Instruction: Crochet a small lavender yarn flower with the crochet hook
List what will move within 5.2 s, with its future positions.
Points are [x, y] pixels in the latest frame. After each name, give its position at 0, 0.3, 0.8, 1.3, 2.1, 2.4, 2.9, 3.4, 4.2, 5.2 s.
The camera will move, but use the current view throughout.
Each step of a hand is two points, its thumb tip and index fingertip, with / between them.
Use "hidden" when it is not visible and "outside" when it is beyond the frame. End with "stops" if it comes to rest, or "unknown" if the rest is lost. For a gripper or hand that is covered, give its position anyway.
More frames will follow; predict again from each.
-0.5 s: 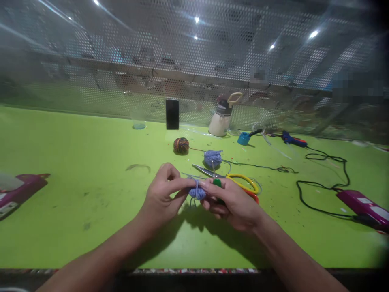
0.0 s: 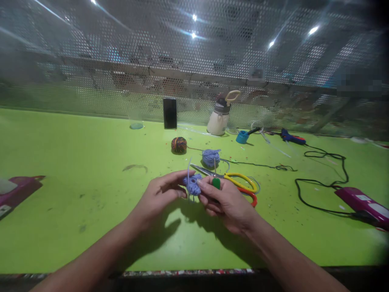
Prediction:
lavender crochet flower: [193, 185] [186, 188] [193, 206] [188, 208] [193, 199] [194, 193] [194, 195] [197, 201] [192, 198] [194, 194]
green-handled crochet hook: [216, 183] [216, 184] [207, 188] [205, 195] [218, 187] [218, 190] [218, 191] [216, 189] [216, 184] [213, 188]
left hand: [187, 191]/[195, 174] [189, 181]/[192, 177] [196, 197]/[197, 190] [196, 196]/[197, 188] [194, 188]/[194, 183] [193, 187]/[195, 183] [194, 186]/[195, 178] [197, 190]/[201, 185] [198, 193]/[196, 189] [198, 191]/[197, 186]
right hand: [197, 180]/[203, 191] [197, 181]/[204, 192] [196, 191]/[196, 198] [194, 201]/[191, 203] [212, 197]/[215, 200] [211, 199]/[213, 202] [209, 198]/[213, 202] [204, 196]/[208, 199] [205, 193]/[205, 196] [207, 200]/[206, 200]

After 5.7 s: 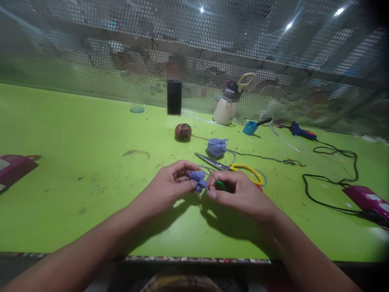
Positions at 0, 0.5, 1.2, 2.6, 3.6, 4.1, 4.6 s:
lavender crochet flower: [198, 180] [200, 182] [203, 189] [201, 190] [201, 189] [200, 187] [198, 186]
green-handled crochet hook: [219, 185] [231, 178] [226, 188] stops
left hand: [202, 184]/[202, 171] [201, 183]/[204, 175] [204, 183]/[206, 181] [204, 183]/[212, 178] [205, 183]/[211, 177] [205, 181]/[208, 174] [203, 181]/[207, 175]
right hand: [208, 196]/[213, 198] [222, 177]/[220, 184] [216, 190]/[210, 190] [218, 188]/[212, 189] [216, 190]/[208, 191] [216, 187]/[211, 191] [217, 188]/[211, 188]

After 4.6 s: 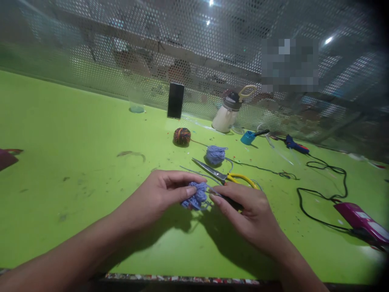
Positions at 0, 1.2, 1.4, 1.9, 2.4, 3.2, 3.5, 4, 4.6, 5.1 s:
lavender crochet flower: [196, 195] [195, 196] [198, 198] [203, 201] [207, 206] [209, 215] [210, 221] [207, 221] [207, 211] [209, 206]
left hand: [202, 191]/[206, 184] [200, 190]/[207, 183] [203, 194]/[209, 186] [207, 197]/[216, 192] [209, 201]/[220, 193] [209, 205]/[223, 201] [212, 210]/[218, 202] [209, 207]/[212, 213] [207, 219]/[209, 203] [205, 220]/[207, 208]
right hand: [215, 198]/[209, 198] [218, 200]/[215, 209] [213, 201]/[210, 214] [211, 204]/[205, 212] [214, 208]/[204, 210] [215, 213]/[207, 215] [214, 218]/[204, 218] [215, 218]/[202, 220] [212, 216]/[202, 215] [211, 213]/[211, 223]

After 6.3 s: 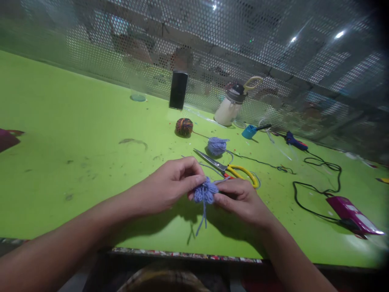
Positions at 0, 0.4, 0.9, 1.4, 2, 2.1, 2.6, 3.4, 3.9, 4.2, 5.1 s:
lavender crochet flower: [205, 191] [203, 189] [204, 188] [203, 191] [203, 205] [203, 208] [204, 219] [200, 214] [200, 190] [199, 184] [201, 192]
green-handled crochet hook: hidden hidden hidden hidden [232, 203] [232, 205] [230, 211] [223, 207] [221, 195] [224, 183] [225, 188]
left hand: [208, 178]/[204, 186] [207, 177]/[203, 185] [207, 185]/[203, 186] [205, 189]/[203, 190] [208, 204]/[204, 200] [207, 207]/[204, 203] [210, 219]/[209, 213] [207, 211]/[219, 203] [204, 188]/[212, 176] [204, 184]/[204, 171] [207, 190]/[202, 178]
right hand: [212, 198]/[213, 211] [208, 196]/[212, 210] [207, 196]/[205, 208] [212, 198]/[210, 209] [222, 206]/[213, 209] [223, 205]/[214, 209] [221, 216]/[214, 221] [229, 216]/[220, 218] [224, 197]/[214, 194] [225, 184]/[217, 175] [210, 183]/[206, 190]

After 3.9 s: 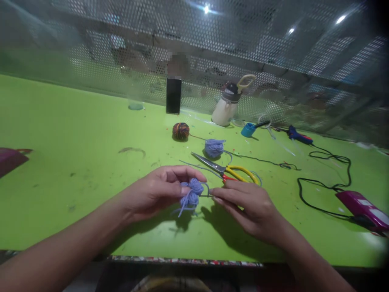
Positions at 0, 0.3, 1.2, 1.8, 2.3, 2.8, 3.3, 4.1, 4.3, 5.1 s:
lavender crochet flower: [191, 194] [190, 188] [193, 196] [194, 192] [194, 197] [195, 188] [194, 184] [191, 181] [189, 184] [198, 177]
green-handled crochet hook: [216, 197] [218, 184] [217, 190] [208, 187] [211, 191] [217, 189] hidden hidden hidden hidden
left hand: [195, 192]/[203, 179] [194, 187]/[196, 175] [198, 193]/[194, 181] [197, 190]/[194, 182] [198, 198]/[197, 188] [197, 183]/[203, 177] [191, 188]/[199, 171] [194, 172]/[196, 171] [194, 167]/[200, 183] [193, 171]/[183, 176]
right hand: [219, 199]/[209, 196] [219, 185]/[211, 177] [202, 186]/[198, 193] [203, 182]/[199, 185] [213, 183]/[211, 191] [214, 185]/[208, 178] [201, 185]/[204, 187] [196, 184]/[196, 191] [198, 182]/[202, 184] [201, 177]/[204, 184]

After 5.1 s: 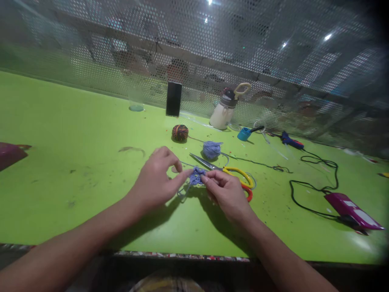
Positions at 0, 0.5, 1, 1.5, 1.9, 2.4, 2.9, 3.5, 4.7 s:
lavender crochet flower: [197, 176] [195, 177] [192, 187] [192, 192] [191, 195] [187, 200] [188, 204] [188, 205] [185, 188]
left hand: [193, 170]/[182, 175] [194, 182]/[188, 189] [197, 184]/[191, 191] [193, 191]/[195, 187] [193, 186]/[192, 180] [195, 194]/[193, 187] [196, 199]/[196, 198] [198, 198]/[195, 199] [189, 184]/[188, 178]
right hand: [200, 176]/[202, 183] [199, 177]/[202, 184] [194, 186]/[193, 192] [203, 196]/[197, 192] [211, 191]/[209, 194] [201, 185]/[202, 192] [190, 184]/[191, 189] [190, 184]/[193, 191] [187, 193]/[183, 199]

